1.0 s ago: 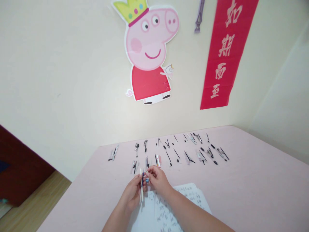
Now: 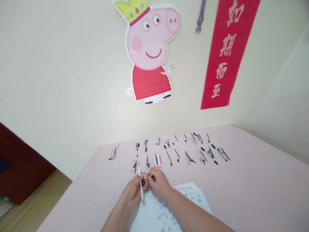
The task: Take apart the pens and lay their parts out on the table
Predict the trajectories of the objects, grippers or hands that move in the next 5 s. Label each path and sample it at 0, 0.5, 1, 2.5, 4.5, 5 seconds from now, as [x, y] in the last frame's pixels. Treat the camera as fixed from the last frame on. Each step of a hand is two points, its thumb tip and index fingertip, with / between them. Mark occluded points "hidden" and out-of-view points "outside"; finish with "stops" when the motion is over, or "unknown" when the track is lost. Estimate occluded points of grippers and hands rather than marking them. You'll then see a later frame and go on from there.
white pen barrel: [141, 185] [138, 185] [143, 184] [130, 148] [129, 150] [129, 150]
blue pen cap: [147, 179] [148, 179] [146, 174] hidden [128, 150] [128, 150]
left hand: [145, 176]/[145, 174] [142, 178]/[141, 173] [145, 176]/[145, 173] [129, 151]/[129, 146] unknown
right hand: [148, 177]/[146, 180] [150, 181]/[147, 180] [148, 177]/[145, 175] [149, 175]/[145, 170] stops

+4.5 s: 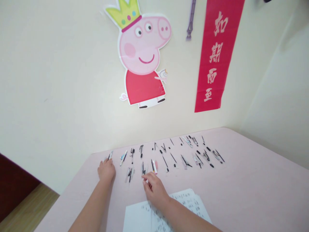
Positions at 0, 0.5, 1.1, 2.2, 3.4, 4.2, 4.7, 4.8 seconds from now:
clear and black pen parts: hidden [110, 156] [112, 155] [116, 156] [114, 161] stops
right hand: [145, 183]/[141, 178] [145, 182]/[141, 178] [145, 182]/[141, 178] [145, 183]/[141, 178] [157, 165]/[154, 170] [149, 172]/[150, 176] stops

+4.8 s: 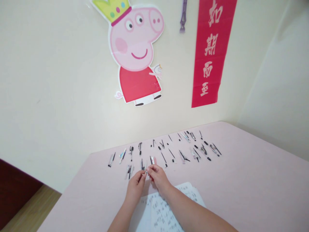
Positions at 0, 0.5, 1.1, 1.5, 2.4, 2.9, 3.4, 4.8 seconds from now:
white pen barrel: [146, 173] [144, 174] [139, 174] [139, 173] [144, 174] stops
translucent pen cap: hidden [151, 170] [145, 179] [145, 180] hidden hidden hidden hidden
left hand: [146, 175]/[148, 175] [147, 175]/[146, 174] [142, 173]/[140, 172] [143, 174]/[140, 171] [147, 174]/[146, 172] [147, 173]/[144, 173] [147, 173]/[145, 173] [146, 173]/[144, 170]
right hand: [147, 168]/[148, 172] [150, 165]/[150, 168] [145, 181]/[144, 179] [145, 181]/[143, 182] [146, 169]/[145, 171] [146, 169]/[146, 171] [146, 169]/[147, 172] [145, 170]/[147, 174]

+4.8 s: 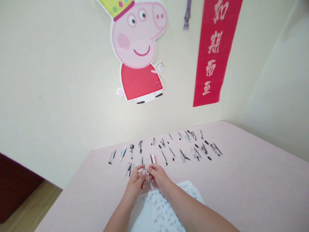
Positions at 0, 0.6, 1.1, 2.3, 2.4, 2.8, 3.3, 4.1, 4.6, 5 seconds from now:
white pen barrel: [144, 172] [144, 171] [144, 172] [129, 183] [126, 182] [139, 174] [142, 178] [141, 183] [142, 181] [142, 178]
black pen refill: hidden hidden hidden [150, 167] [152, 168] [147, 173] [144, 177] [142, 183] [136, 181] [132, 180]
translucent pen cap: hidden hidden hidden [147, 184] [147, 184] hidden hidden [146, 173] [144, 172] [143, 172]
left hand: [146, 170]/[145, 168] [147, 171]/[145, 168] [146, 170]/[144, 170] [132, 185]/[129, 189] [130, 183]/[127, 188] [143, 170]/[143, 173] [148, 172]/[147, 173] [142, 174]/[142, 170] [144, 174]/[145, 170] [144, 172]/[147, 168]
right hand: [146, 167]/[148, 171] [148, 165]/[149, 169] [149, 167]/[148, 167] [155, 159]/[155, 162] [155, 159]/[155, 162] [150, 163]/[150, 166] [146, 167]/[147, 169] [146, 174]/[143, 172] [144, 177]/[140, 176] [143, 178]/[139, 173]

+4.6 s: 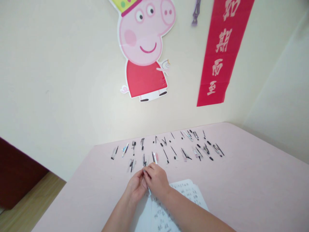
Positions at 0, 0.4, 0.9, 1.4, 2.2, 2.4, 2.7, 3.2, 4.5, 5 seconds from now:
white pen barrel: [144, 177] [144, 174] [129, 175] [121, 163] [121, 167] [121, 166] [122, 166] hidden [120, 173] [120, 173]
black pen refill: [139, 177] [135, 175] [130, 173] [127, 169] [123, 165] [123, 164] [123, 164] hidden [123, 167] [123, 167]
translucent pen cap: [147, 169] [145, 168] [133, 163] hidden hidden hidden hidden hidden [119, 169] [119, 169]
handwritten paper sheet: [177, 208] [177, 208] [177, 208] [177, 208] [177, 208] [177, 208] [177, 208] [177, 208] [185, 220] [185, 220]
left hand: [146, 170]/[147, 167] [146, 169]/[149, 165] [133, 164]/[133, 164] [121, 167]/[122, 166] [122, 167]/[118, 166] [121, 167]/[118, 165] [121, 166]/[120, 165] [128, 165]/[126, 160] [154, 180]/[155, 185] [154, 178]/[155, 184]
right hand: [146, 173]/[143, 172] [145, 174]/[141, 169] [149, 171]/[146, 161] [149, 171]/[146, 161] [149, 170]/[147, 161] [149, 170]/[147, 161] [149, 170]/[147, 161] [149, 169]/[145, 162] [172, 195]/[171, 186] [175, 191]/[173, 184]

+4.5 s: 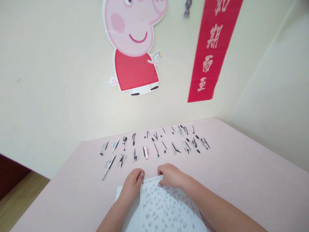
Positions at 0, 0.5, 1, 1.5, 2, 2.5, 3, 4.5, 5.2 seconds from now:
handwritten paper sheet: [169, 206] [170, 206] [172, 206] [181, 196] [184, 195] [185, 190] stops
clear pen with black cap: [204, 143] [204, 143] [204, 143] [204, 143] [204, 143] [204, 143] [204, 143] [169, 149] [154, 155]
left hand: [142, 173]/[144, 177] [143, 171]/[143, 177] [142, 171]/[142, 179] [153, 176]/[155, 177] [178, 201]/[182, 202] [175, 195]/[175, 198] [176, 192]/[175, 199] [170, 177]/[170, 180] [154, 151]/[156, 151]
right hand: [160, 186]/[159, 177] [162, 181]/[161, 176] [168, 177]/[166, 178] [175, 166]/[173, 167] [176, 167]/[173, 168] [178, 154]/[177, 156] [210, 143]/[207, 143] [176, 156]/[177, 155] [187, 144]/[187, 148]

